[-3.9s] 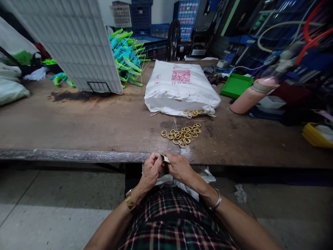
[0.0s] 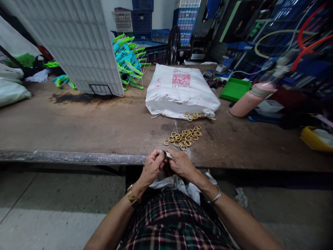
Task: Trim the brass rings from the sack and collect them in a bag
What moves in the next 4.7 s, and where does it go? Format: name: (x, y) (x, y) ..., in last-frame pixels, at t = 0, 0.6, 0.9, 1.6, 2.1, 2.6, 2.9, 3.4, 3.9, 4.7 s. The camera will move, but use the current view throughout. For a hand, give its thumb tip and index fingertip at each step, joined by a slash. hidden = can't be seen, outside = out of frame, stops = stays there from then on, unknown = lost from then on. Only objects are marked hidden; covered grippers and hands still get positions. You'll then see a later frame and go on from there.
small trimming knife with white-wrapped handle: (168, 155) (168, 149) (164, 144) (173, 148) (170, 149) (170, 153) (166, 156) (168, 152) (174, 133) (174, 140)
brass ring: (164, 153) (162, 158) (153, 157) hidden hidden hidden hidden hidden hidden hidden
brass ring: (166, 142) (166, 142) (165, 145) (162, 154) (161, 154) (162, 155) (161, 155) (163, 158) (155, 158) hidden
left hand: (165, 153)/(163, 158) (161, 158)/(161, 164) (157, 155)/(156, 156) (160, 152)/(160, 152) (163, 155)/(162, 160) (162, 154)/(161, 160) (162, 154)/(161, 160) (162, 157)/(162, 163) (157, 155)/(158, 154) (160, 150)/(158, 149)
right hand: (170, 157)/(166, 157) (170, 151)/(168, 149) (167, 145)/(168, 143) (164, 151)/(167, 154) (161, 152)/(166, 157) (167, 154)/(166, 159) (168, 158)/(164, 159) (171, 156)/(168, 154) (174, 135)/(175, 134) (168, 146)/(167, 148)

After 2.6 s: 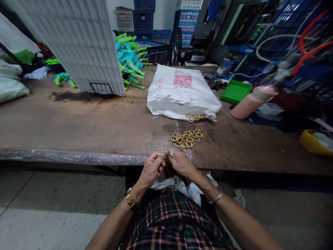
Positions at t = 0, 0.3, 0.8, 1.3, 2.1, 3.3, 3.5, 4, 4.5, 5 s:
small trimming knife with white-wrapped handle: (172, 154) (168, 157) (170, 153) (175, 134) (176, 141) (179, 151) (179, 152) (179, 151) (170, 159) (188, 150)
brass ring: (164, 156) (163, 156) (166, 159) (157, 159) hidden hidden hidden hidden hidden hidden
brass ring: hidden hidden hidden hidden (170, 148) (172, 157) (172, 158) (170, 157) (167, 157) (167, 161)
bunch of brass rings: hidden hidden hidden (154, 167) (155, 163) hidden hidden (164, 168) (163, 170) (162, 172)
left hand: (164, 155)/(163, 161) (164, 155)/(163, 161) (165, 158)/(164, 164) (160, 156)/(160, 155) (162, 151)/(160, 150) (174, 157)/(172, 161) (173, 157)/(172, 162) (171, 157)/(170, 162) (169, 156)/(166, 160) (168, 159)/(168, 163)
right hand: (169, 155)/(168, 160) (169, 159)/(166, 160) (172, 156)/(170, 155) (175, 136)/(176, 135) (170, 146)/(169, 149) (173, 153)/(174, 161) (173, 153)/(174, 162) (172, 152)/(173, 162) (172, 163)/(167, 161) (188, 153)/(186, 150)

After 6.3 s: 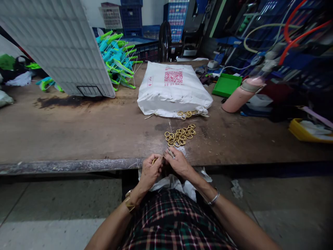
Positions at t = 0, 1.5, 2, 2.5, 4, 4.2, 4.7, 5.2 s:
small trimming knife with white-wrapped handle: (171, 152) (175, 143) (174, 140) (172, 149) (164, 157) (164, 158) (171, 147) (167, 140)
brass ring: hidden (170, 144) (171, 144) (161, 150) (159, 157) (159, 157) hidden hidden
bunch of brass rings: (155, 162) (157, 173) (153, 169) (154, 163) hidden hidden (149, 186) hidden
left hand: (164, 157)/(163, 160) (161, 160)/(163, 166) (155, 158)/(157, 159) (156, 152)/(158, 152) (160, 155)/(159, 162) (159, 156)/(159, 163) (156, 173)/(156, 177) (159, 172)/(159, 169)
right hand: (164, 153)/(167, 157) (175, 146)/(174, 143) (174, 142)/(173, 141) (163, 149)/(163, 153) (166, 161)/(162, 160) (166, 161)/(161, 159) (173, 149)/(170, 147) (170, 142)/(168, 140)

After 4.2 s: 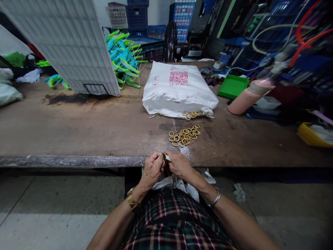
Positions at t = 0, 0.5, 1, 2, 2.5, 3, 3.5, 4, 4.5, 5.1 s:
small trimming knife with white-wrapped handle: (168, 158) (175, 146) (171, 140) (175, 161) (176, 158) (172, 164) (172, 165) (175, 147) (174, 143) (181, 148)
brass ring: hidden hidden hidden (167, 161) (169, 164) (170, 163) (170, 165) (164, 166) (160, 171) hidden
left hand: (164, 155)/(163, 162) (160, 172)/(160, 176) (163, 171)/(162, 168) (168, 161)/(167, 165) (170, 162)/(169, 168) (170, 161)/(169, 167) (172, 164)/(170, 171) (167, 165)/(167, 167) (162, 164)/(162, 165) (169, 154)/(168, 148)
right hand: (170, 160)/(165, 158) (177, 149)/(174, 146) (174, 142)/(172, 139) (167, 161)/(170, 169) (169, 158)/(171, 166) (175, 167)/(171, 169) (175, 168)/(171, 167) (179, 150)/(175, 146) (178, 145)/(177, 143) (174, 151)/(175, 154)

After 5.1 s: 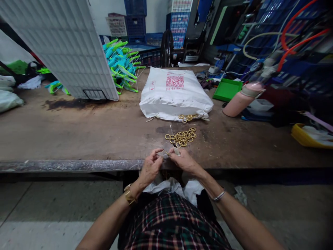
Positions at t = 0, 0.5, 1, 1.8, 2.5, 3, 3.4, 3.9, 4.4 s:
small trimming knife with white-wrapped handle: (177, 151) (172, 152) (171, 153) (166, 163) (167, 135) (164, 134) (162, 137) (161, 145) (162, 158)
brass ring: (169, 154) (165, 160) (164, 160) (162, 160) (154, 162) (149, 160) (146, 159) hidden hidden
brass ring: (168, 137) (168, 137) (168, 137) (168, 137) (166, 138) (165, 139) (160, 140) (151, 152) (155, 162)
bunch of brass rings: hidden hidden hidden hidden (150, 173) (144, 169) (143, 166) hidden hidden
left hand: (165, 157)/(164, 151) (164, 159)/(165, 162) (164, 160)/(163, 165) (163, 161)/(161, 166) (154, 159)/(156, 164) (148, 155)/(147, 160) (147, 155)/(148, 155) (150, 153)/(149, 153) (156, 165)/(157, 167)
right hand: (169, 153)/(171, 157) (166, 155)/(168, 160) (165, 155)/(167, 161) (169, 166)/(165, 164) (168, 138)/(168, 135) (167, 136)/(166, 135) (161, 140)/(159, 140) (154, 148)/(153, 150) (154, 158)/(159, 165)

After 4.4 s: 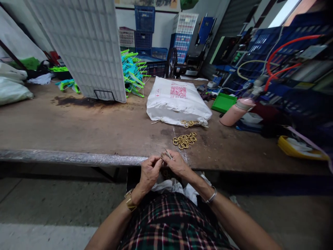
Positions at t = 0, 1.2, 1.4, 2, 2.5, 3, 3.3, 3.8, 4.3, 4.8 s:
small trimming knife with white-wrapped handle: (169, 154) (169, 163) (170, 163) (180, 148) (184, 148) (183, 150) (177, 150) (177, 145) stops
brass ring: (163, 157) (171, 158) (172, 157) (174, 158) hidden hidden hidden hidden hidden hidden
brass ring: hidden hidden hidden hidden (181, 149) (171, 155) (170, 154) (168, 148) stops
left hand: (164, 159)/(165, 161) (170, 159)/(166, 166) (171, 159)/(168, 165) (171, 158)/(171, 161) (170, 156)/(168, 156) (171, 153)/(168, 155) (172, 154)/(171, 157) (169, 149)/(168, 147) (170, 149)/(171, 151) (170, 147)/(168, 151)
right hand: (162, 154)/(165, 161) (172, 165)/(167, 163) (172, 166)/(167, 163) (183, 150)/(181, 148) (181, 148)/(179, 150) (175, 152)/(175, 155) (172, 151)/(174, 157) (172, 146)/(172, 150) stops

